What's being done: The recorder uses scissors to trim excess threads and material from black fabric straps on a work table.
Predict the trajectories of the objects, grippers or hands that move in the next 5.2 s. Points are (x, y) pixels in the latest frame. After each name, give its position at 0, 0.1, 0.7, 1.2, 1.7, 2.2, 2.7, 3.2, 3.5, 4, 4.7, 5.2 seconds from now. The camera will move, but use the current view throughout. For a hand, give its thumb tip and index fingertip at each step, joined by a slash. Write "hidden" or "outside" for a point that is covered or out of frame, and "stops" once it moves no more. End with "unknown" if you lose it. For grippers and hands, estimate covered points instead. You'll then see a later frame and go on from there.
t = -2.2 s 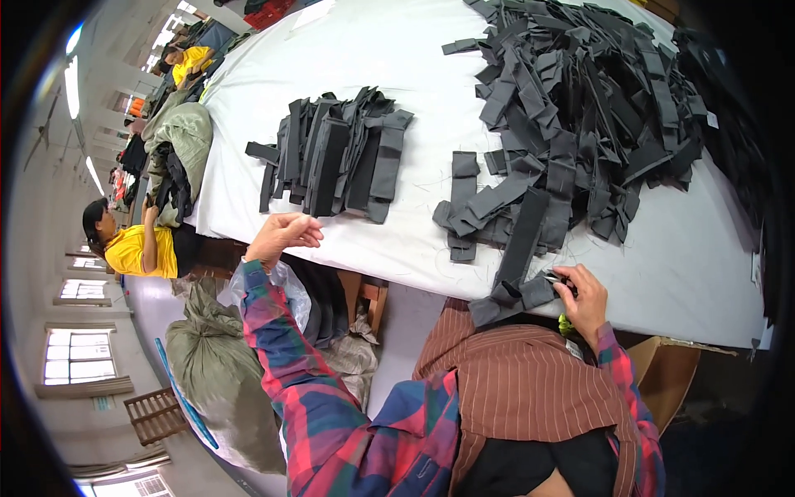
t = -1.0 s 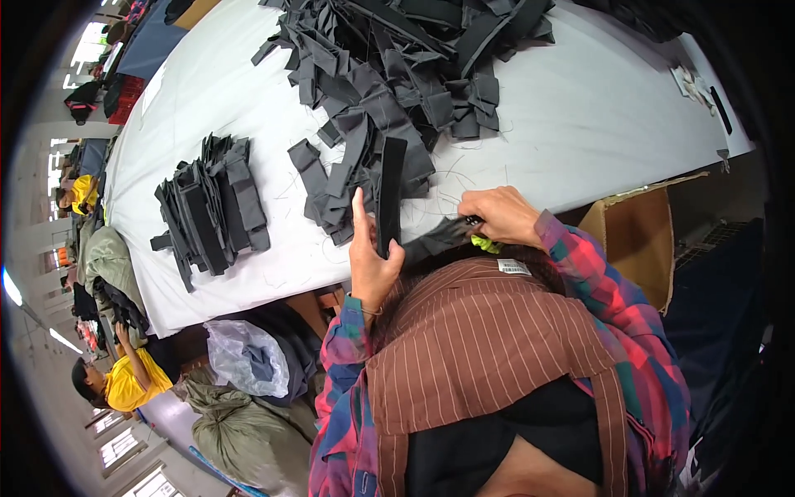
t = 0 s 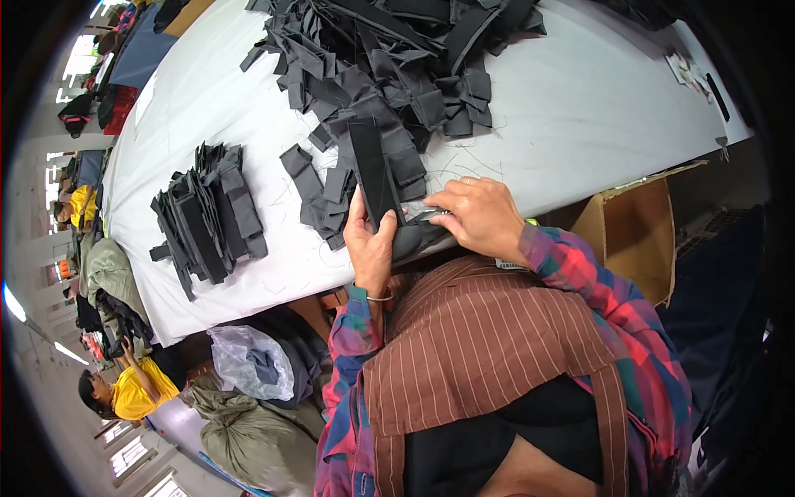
black and gray padded fabric strap: (376, 184) (376, 184) (376, 189) (415, 208) (433, 220) (335, 226) (368, 217) (383, 220) (400, 217) (404, 220) (438, 224) (385, 187)
thread snips with neon yellow tie: (431, 212) (428, 213) (425, 190) (452, 168) (419, 182) (418, 184) (396, 189) (410, 182) (407, 188) (418, 162) (426, 161) (445, 159)
left hand: (393, 213)/(368, 178) (393, 213)/(369, 178) (381, 212)/(377, 177) (409, 249)/(402, 202) (417, 260)/(411, 212) (314, 240)/(345, 222) (337, 231)/(386, 217) (355, 234)/(389, 217) (372, 230)/(413, 222) (379, 231)/(415, 231) (432, 255)/(431, 229) (374, 227)/(387, 215)
right hand: (436, 220)/(430, 202) (433, 223)/(429, 208) (429, 194)/(418, 175) (438, 174)/(430, 161) (419, 196)/(401, 181) (416, 195)/(404, 176) (404, 195)/(387, 178) (418, 184)/(406, 170) (406, 193)/(404, 181) (408, 176)/(405, 154) (407, 179)/(400, 183) (427, 173)/(426, 137)

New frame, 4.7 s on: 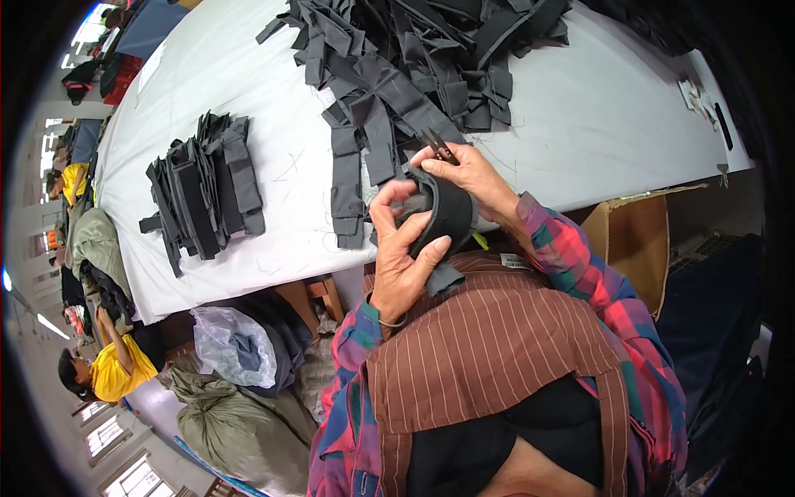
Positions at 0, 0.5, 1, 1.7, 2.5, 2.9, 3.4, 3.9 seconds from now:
black and gray padded fabric strap: (450, 214) (400, 171) (407, 164) (389, 172) (386, 173) (385, 184) (397, 182) (393, 171)
thread snips with neon yellow tie: (442, 150) (467, 148) (421, 196) (441, 197) (451, 208) (447, 208) (449, 205) (452, 201)
left hand: (445, 243)/(445, 217) (387, 210)/(399, 200) (393, 211)/(402, 198) (385, 210)/(398, 199) (386, 207)/(385, 185) (385, 220)/(398, 196) (413, 221)/(406, 216) (418, 211)/(424, 204)
right hand: (422, 166)/(413, 169) (449, 159)/(450, 124) (425, 204)/(423, 189) (446, 205)/(440, 187) (436, 228)/(428, 201) (433, 219)/(444, 215) (441, 215)/(444, 208) (431, 216)/(435, 212)

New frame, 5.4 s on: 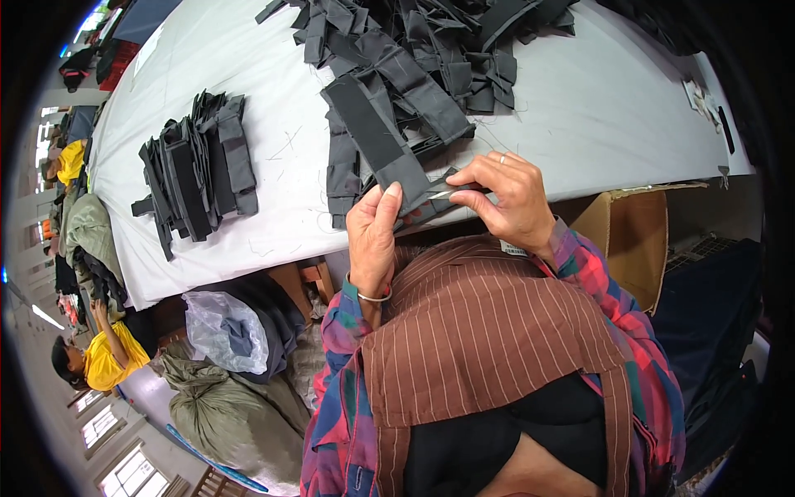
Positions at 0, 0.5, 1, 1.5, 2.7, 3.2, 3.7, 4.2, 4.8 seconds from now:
black and gray padded fabric strap: (379, 147) (392, 145) (389, 145) (378, 150) (417, 209) (420, 206) (409, 207) stops
thread snips with neon yellow tie: (455, 189) (456, 194) (456, 191) (472, 175) (444, 165) (412, 133) (432, 179) (434, 183) (449, 165)
left hand: (393, 187)/(410, 187) (395, 193)/(410, 191) (395, 195)/(412, 195) (387, 191)/(406, 188) (399, 177)/(403, 149) (393, 169)/(404, 153) (377, 167)/(389, 153) (367, 166)/(382, 160) (362, 169)/(372, 181)
right hand: (455, 197)/(462, 183) (456, 202)/(462, 193) (453, 200)/(454, 184) (455, 189)/(453, 158) (436, 185)/(429, 154) (403, 140)/(403, 128) (430, 187)/(425, 170) (435, 191)/(431, 173) (449, 167)/(448, 161)

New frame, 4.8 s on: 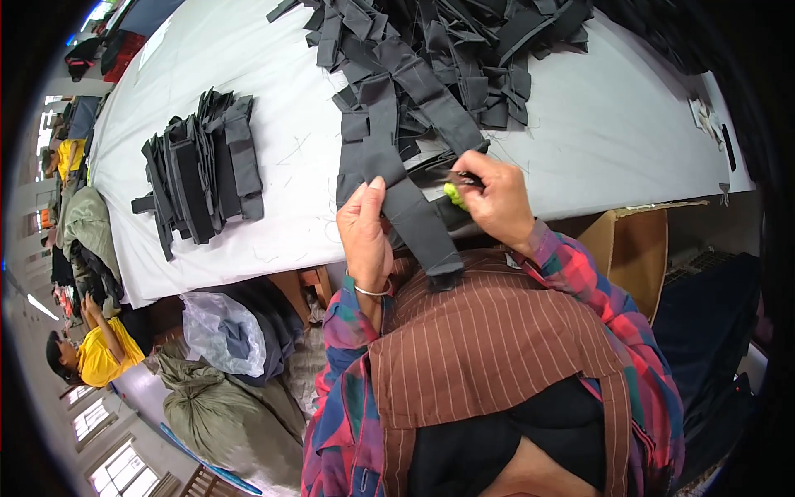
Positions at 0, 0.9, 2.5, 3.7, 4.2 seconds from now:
black and gray padded fabric strap: (415, 219) (425, 222) (425, 246) (420, 228) (422, 228)
thread snips with neon yellow tie: (461, 179) (430, 208) (451, 269) (442, 194) (433, 215)
left hand: (374, 179)/(384, 192) (383, 176)/(398, 183) (402, 227)/(417, 230) (428, 228)/(432, 218) (423, 228)/(433, 221)
right hand: (461, 181)/(460, 175) (430, 214)/(426, 194) (454, 259)/(444, 253) (429, 206)/(429, 191) (438, 216)/(430, 203)

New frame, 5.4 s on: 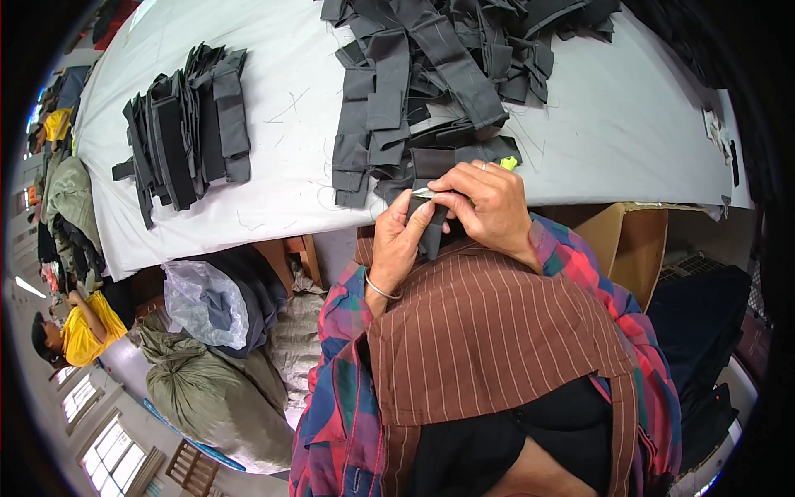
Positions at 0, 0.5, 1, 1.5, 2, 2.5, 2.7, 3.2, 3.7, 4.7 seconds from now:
black and gray padded fabric strap: (429, 205) (425, 201) (425, 202) (429, 172) (405, 162) (380, 186) (370, 185) (374, 181) stops
thread snips with neon yellow tie: (437, 193) (465, 193) (461, 194) (490, 226) (467, 248) (469, 226) (481, 191) (464, 179) (465, 178) (461, 170)
left hand: (431, 202)/(440, 195) (424, 203)/(433, 198) (424, 202)/(433, 199) (423, 197)/(411, 178) (390, 178)/(395, 153) (385, 188)/(381, 163) (387, 198)/(366, 155) (389, 195)/(360, 151) (397, 194)/(367, 151) (405, 191)/(376, 152)
right hand: (442, 194)/(441, 186) (468, 197)/(464, 185) (467, 199)/(466, 187) (476, 217)/(457, 200) (471, 227)/(457, 225) (484, 209)/(463, 207) (479, 207)/(462, 184) (470, 186)/(465, 169) (471, 181)/(467, 169) (466, 177)/(464, 163)

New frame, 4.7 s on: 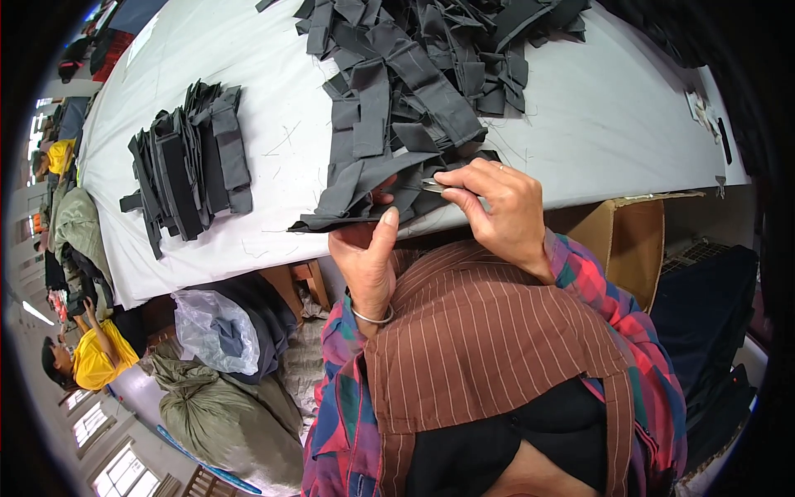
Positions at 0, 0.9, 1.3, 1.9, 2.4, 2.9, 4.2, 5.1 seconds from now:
black and gray padded fabric strap: (368, 205) (373, 208) (375, 209) (388, 211) (410, 217) (404, 235) (408, 244) (399, 257)
thread snips with neon yellow tie: (445, 186) (428, 195) (422, 195) (452, 175) (426, 148) (434, 148) (448, 152) (423, 231)
left hand: (392, 211)/(364, 178) (407, 218)/(374, 186) (413, 221)/(381, 189) (381, 196)/(364, 184) (409, 204)/(376, 158) (405, 229)/(399, 168) (409, 233)/(414, 180) (387, 212)/(403, 209)
right hand: (450, 192)/(447, 180) (431, 195)/(424, 181) (435, 198)/(426, 186) (444, 184)/(438, 169) (427, 156)/(424, 139) (443, 156)/(437, 141) (454, 157)/(448, 149) (431, 237)/(429, 223)

